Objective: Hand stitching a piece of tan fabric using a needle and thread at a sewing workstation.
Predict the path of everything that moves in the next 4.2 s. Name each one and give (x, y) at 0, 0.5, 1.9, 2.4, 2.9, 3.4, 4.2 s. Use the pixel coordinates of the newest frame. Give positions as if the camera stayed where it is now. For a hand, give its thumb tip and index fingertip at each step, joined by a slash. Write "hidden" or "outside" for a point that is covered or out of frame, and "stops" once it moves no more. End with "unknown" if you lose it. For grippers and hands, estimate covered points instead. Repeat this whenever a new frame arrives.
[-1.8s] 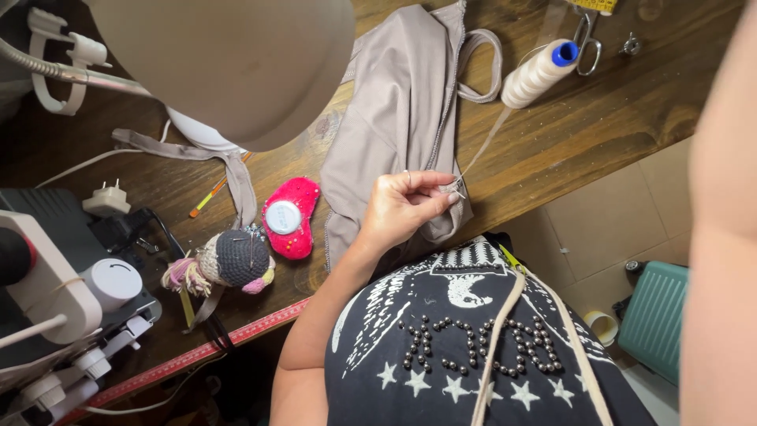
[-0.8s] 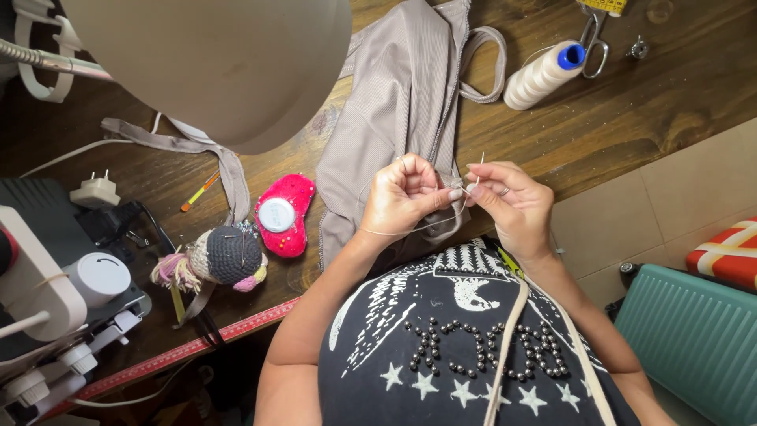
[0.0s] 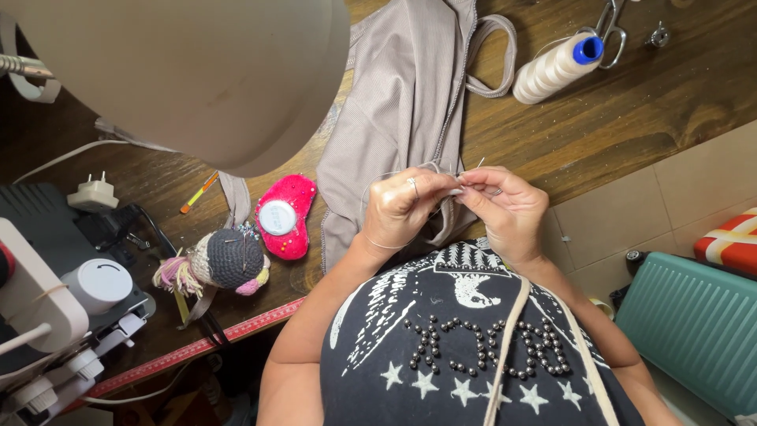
tan fabric garment: (399, 118) (398, 120) (388, 138) (392, 147) (388, 147) (386, 145) (384, 152)
sewing needle with thread: (475, 169) (456, 176) (446, 192) (556, 284) (442, 210) (439, 202) (440, 197)
left hand: (458, 186)/(460, 182) (445, 187)/(442, 187) (432, 197)/(437, 193) (433, 198)/(436, 195) (426, 196)/(431, 191) (424, 198)/(430, 194) (433, 196)/(435, 188)
right hand: (460, 188)/(466, 175) (455, 189)/(460, 164) (452, 187)/(452, 184) (587, 262)/(591, 236) (448, 213)/(449, 208) (444, 208)/(444, 204) (436, 202)/(457, 196)

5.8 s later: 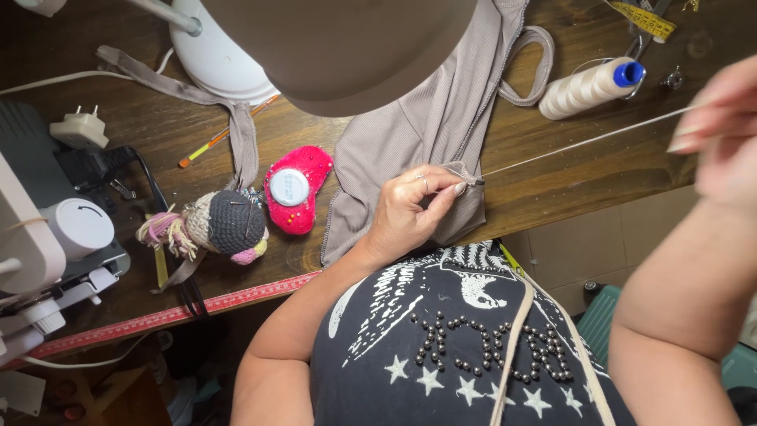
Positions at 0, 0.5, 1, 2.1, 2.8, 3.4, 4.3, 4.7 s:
sewing needle with thread: (686, 110) hidden hidden (464, 202) (460, 199) (462, 197) (535, 123) hidden

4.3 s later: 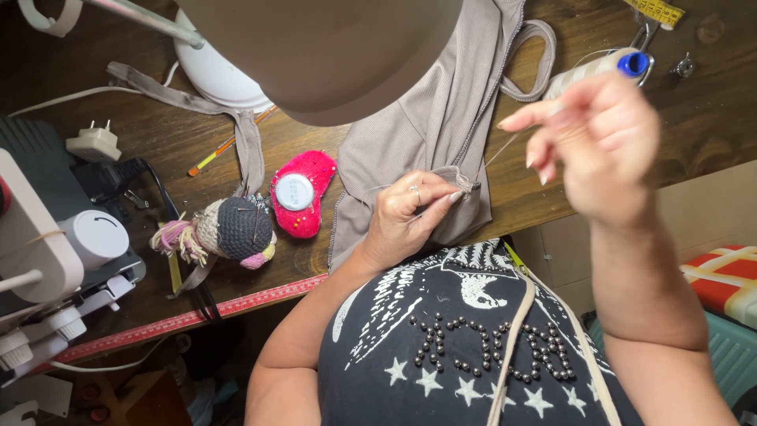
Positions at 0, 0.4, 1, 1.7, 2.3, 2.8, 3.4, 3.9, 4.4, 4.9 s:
sewing needle with thread: (532, 122) hidden hidden hidden hidden (454, 244) (463, 215) (461, 211) (458, 194) (455, 183)
left hand: (453, 197)/(457, 192) (448, 196)/(454, 196) (453, 206)/(453, 209) (456, 206)/(459, 212) (465, 211)/(464, 219) (457, 204)/(460, 207) (453, 204)/(457, 208) (457, 206)/(463, 208) (458, 205)/(464, 205) (451, 197)/(459, 193)

